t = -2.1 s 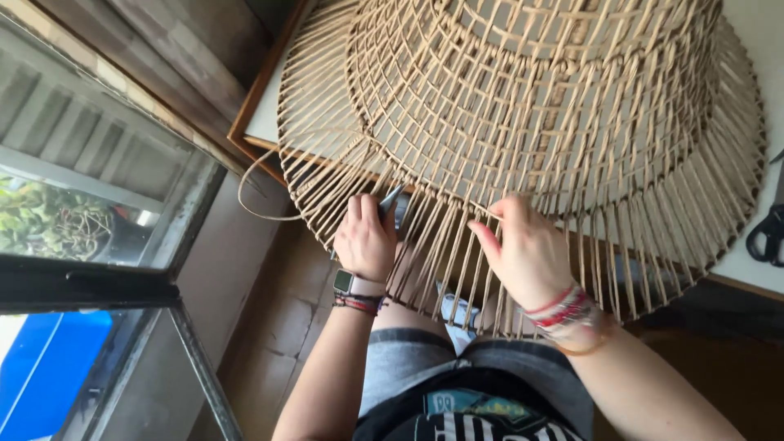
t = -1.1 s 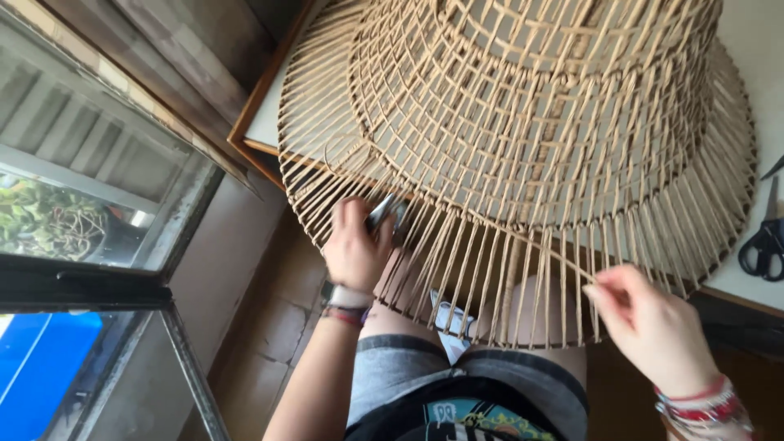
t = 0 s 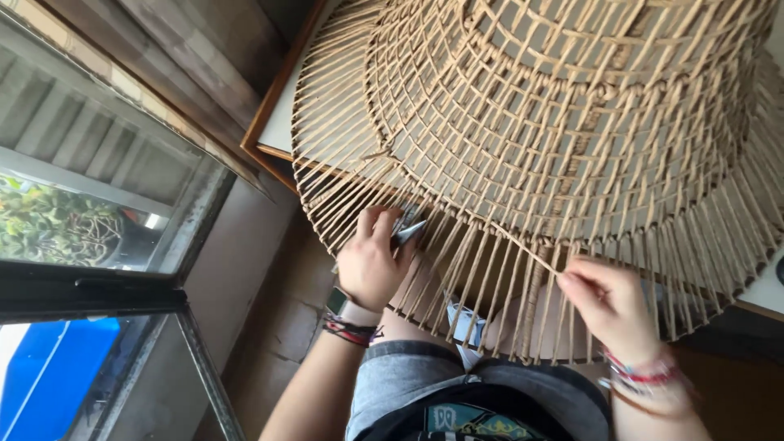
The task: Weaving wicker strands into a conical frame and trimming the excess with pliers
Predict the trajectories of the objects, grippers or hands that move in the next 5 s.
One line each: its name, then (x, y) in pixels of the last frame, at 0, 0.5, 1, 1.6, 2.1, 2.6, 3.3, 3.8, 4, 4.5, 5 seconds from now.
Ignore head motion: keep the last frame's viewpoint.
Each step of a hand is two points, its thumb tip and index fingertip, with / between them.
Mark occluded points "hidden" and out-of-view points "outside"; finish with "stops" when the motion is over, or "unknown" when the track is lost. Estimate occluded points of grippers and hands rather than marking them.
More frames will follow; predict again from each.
yellow and black needle-nose pliers: (402, 236) (406, 224) (374, 222) (379, 174) (377, 233) (348, 219) (379, 242) (384, 301) (526, 436) (513, 440) (452, 344)
long loose wicker strand: (546, 266) (551, 255) (572, 261) (535, 242) (540, 251) (512, 267) (635, 298) (641, 377) outside (310, 288) (321, 338)
conical woven wicker frame: (545, 135) (545, 135) (545, 135) (545, 135) (545, 135) (515, 129) (545, 132) (549, 123) stops
left hand: (411, 236)/(400, 216) (412, 228)/(393, 223) (388, 215)/(374, 213) (376, 182)/(395, 143) (391, 230)/(366, 193) (353, 219)/(339, 187) (374, 240)/(386, 217) (403, 303)/(385, 322) outside/(555, 418) outside/(530, 385) (437, 360)/(436, 337)
right hand: (559, 281)/(570, 305) (562, 271)/(583, 292) (580, 291)/(586, 271) (537, 251)/(558, 284) (549, 259)/(551, 276) (525, 286)/(527, 301) (661, 310)/(679, 331) (682, 386)/(704, 390) (550, 417)/(549, 409) (529, 409)/(532, 406) (534, 378)/(528, 370)

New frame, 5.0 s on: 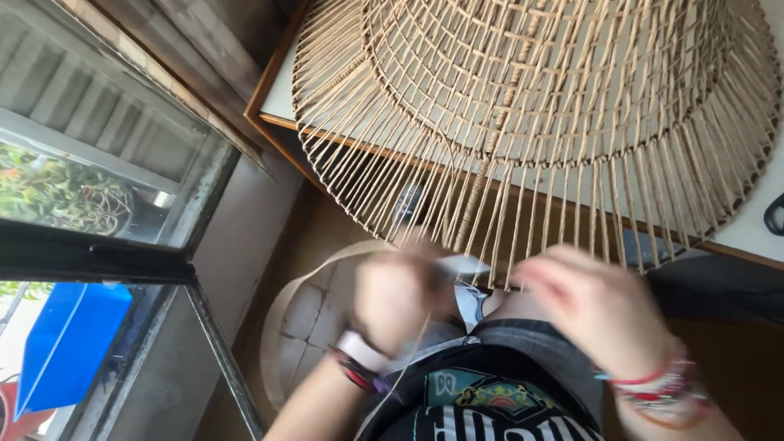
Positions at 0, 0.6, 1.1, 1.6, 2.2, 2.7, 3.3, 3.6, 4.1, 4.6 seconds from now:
yellow and black needle-nose pliers: (448, 267) (317, 223) (409, 236) (451, 265) (434, 258) (456, 265) (444, 236) (507, 244) (474, 208) (476, 199)
long loose wicker strand: (325, 261) (548, 223) (494, 228) (335, 235) (485, 249) (487, 261) (440, 161) (415, 253) (417, 217) (429, 198)
left hand: (435, 283)/(433, 262) (333, 219)/(313, 234) (384, 244)/(391, 188) (455, 267)/(469, 249) (456, 254)/(455, 248) (475, 265)/(475, 267) (445, 189)/(453, 189) (382, 151)/(391, 137) (431, 135)/(435, 121) (437, 128)/(444, 118)
right hand: (525, 281)/(519, 276) (587, 238)/(596, 236) (527, 241)/(524, 234) (488, 262)/(483, 248) (507, 262)/(510, 256) (494, 269)/(491, 259) (460, 284)/(446, 236) (504, 292)/(503, 282) (480, 250)/(451, 234) (476, 232)/(450, 226)

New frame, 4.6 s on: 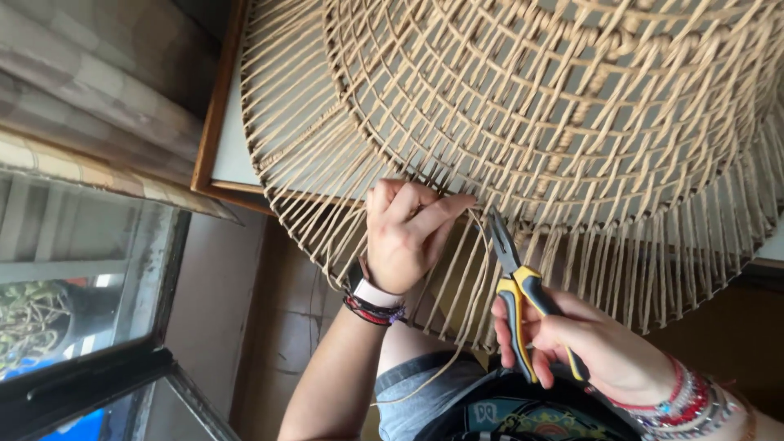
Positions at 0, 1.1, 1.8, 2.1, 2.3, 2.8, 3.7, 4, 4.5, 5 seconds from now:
yellow and black needle-nose pliers: (518, 281) (581, 282) (560, 249) (565, 242) (559, 245) (663, 300) (584, 264) (595, 251) (719, 291) (635, 281)
long loose wicker strand: (472, 306) (390, 228) (448, 360) (449, 359) (489, 221) (540, 238) (519, 227) (522, 221) (591, 235) (402, 195)
conical woven wicker frame: (521, 116) (551, 101) (540, 109) (540, 109) (540, 109) (583, 105) (553, 118) (553, 118) (564, 114) (571, 106)
left hand: (463, 209)/(470, 196) (512, 224)/(501, 219) (493, 208)/(478, 222) (502, 213)/(476, 227) (521, 248)/(473, 180) (478, 232)/(473, 191) (513, 219)/(497, 214) (516, 216)/(502, 213) (514, 251)/(481, 198) (556, 241)/(545, 244)
right hand: (529, 326)/(492, 318) (606, 321)/(564, 312) (588, 276)/(555, 289) (603, 275)/(585, 291) (591, 259)/(585, 235) (705, 332)/(685, 297) (628, 299)/(583, 309) (644, 279)/(614, 294) (761, 305)/(759, 293) (667, 314)/(628, 310)

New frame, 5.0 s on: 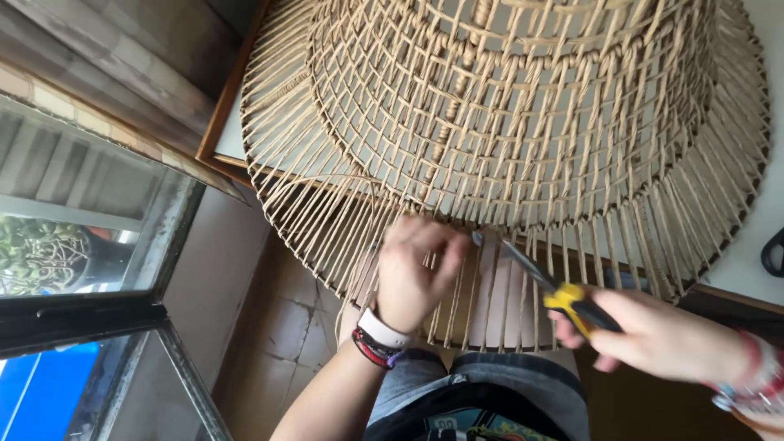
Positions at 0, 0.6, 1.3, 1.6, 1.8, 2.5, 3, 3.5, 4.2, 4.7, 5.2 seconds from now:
yellow and black needle-nose pliers: (561, 296) (523, 276) (618, 282) (653, 331) (626, 325) (519, 273) (507, 271) (572, 285) (655, 321) (546, 275) (541, 270)
long loose wicker strand: (331, 179) (337, 179) (529, 230) (546, 261) (517, 268) (450, 213) (451, 210) (490, 235) (560, 280) (486, 221) (491, 222)
conical woven wicker frame: (505, 120) (505, 120) (495, 116) (524, 125) (522, 122) (496, 125) (496, 125) (491, 126) (516, 125) stops
left hand: (462, 237)/(461, 242) (453, 215)/(439, 224) (467, 249)/(422, 187) (447, 246)/(393, 172) (444, 250)/(446, 206) (430, 214)/(426, 220) (433, 211)/(426, 220) (460, 243)/(409, 185) (550, 296)/(541, 282) (471, 230)/(458, 233) (487, 226)/(465, 225)
right hand: (584, 331)/(553, 325) (547, 314)/(508, 314) (663, 309)/(673, 304) (682, 367)/(680, 327) (653, 357)/(646, 309) (543, 313)/(508, 314) (519, 296)/(490, 306) (602, 303)/(608, 279) (679, 341)/(667, 307) (567, 302)/(531, 306) (564, 300)/(540, 310)

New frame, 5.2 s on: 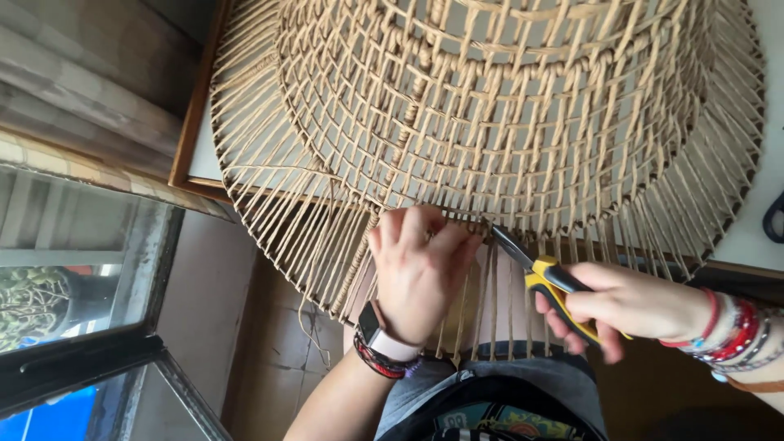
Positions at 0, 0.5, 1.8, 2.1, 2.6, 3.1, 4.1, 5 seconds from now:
yellow and black needle-nose pliers: (540, 272) (661, 300) (383, 243) (386, 244) (383, 240) (385, 242) (377, 234) (377, 233)
long loose wicker strand: (483, 229) (563, 251) (577, 250) (557, 252) (612, 258) (608, 283) (606, 256) (489, 242)
left hand: (480, 237)/(455, 237) (487, 273)/(448, 208) (392, 246)/(373, 245) (395, 243)/(374, 248) (392, 239)/(369, 244) (393, 242)/(370, 247) (381, 238)/(363, 234) (385, 235)/(366, 240)
right hand: (567, 303)/(543, 314) (686, 329)/(701, 309) (609, 268)/(640, 281) (562, 285)/(582, 248) (641, 279)/(665, 267) (632, 307)/(667, 328) (637, 273)/(679, 296) (477, 251)/(504, 252)

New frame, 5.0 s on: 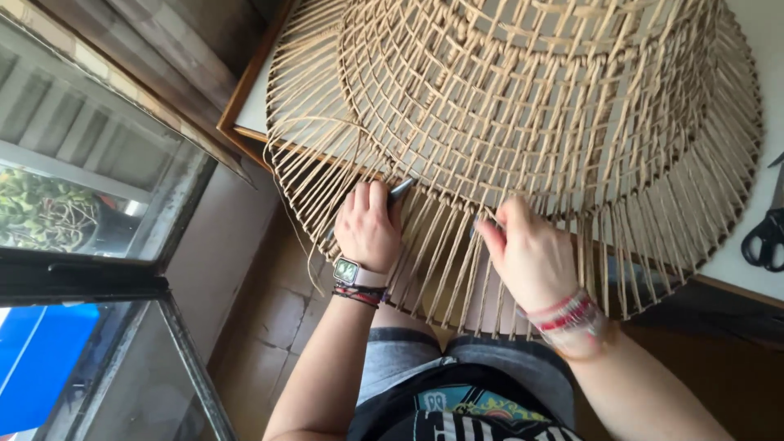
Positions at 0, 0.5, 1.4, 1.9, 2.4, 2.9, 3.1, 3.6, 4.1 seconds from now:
long loose wicker strand: (490, 214) (527, 226) (598, 262) (563, 242) (515, 225) (485, 211) (579, 262) (553, 243) (516, 220)
right hand: (478, 220)/(501, 225) (526, 243)/(542, 226) (626, 288)/(656, 310) (577, 264)/(605, 275) (522, 240)/(541, 248) (485, 216)/(508, 226) (596, 287)/(624, 303) (568, 264)/(588, 280) (522, 234)/(543, 253)

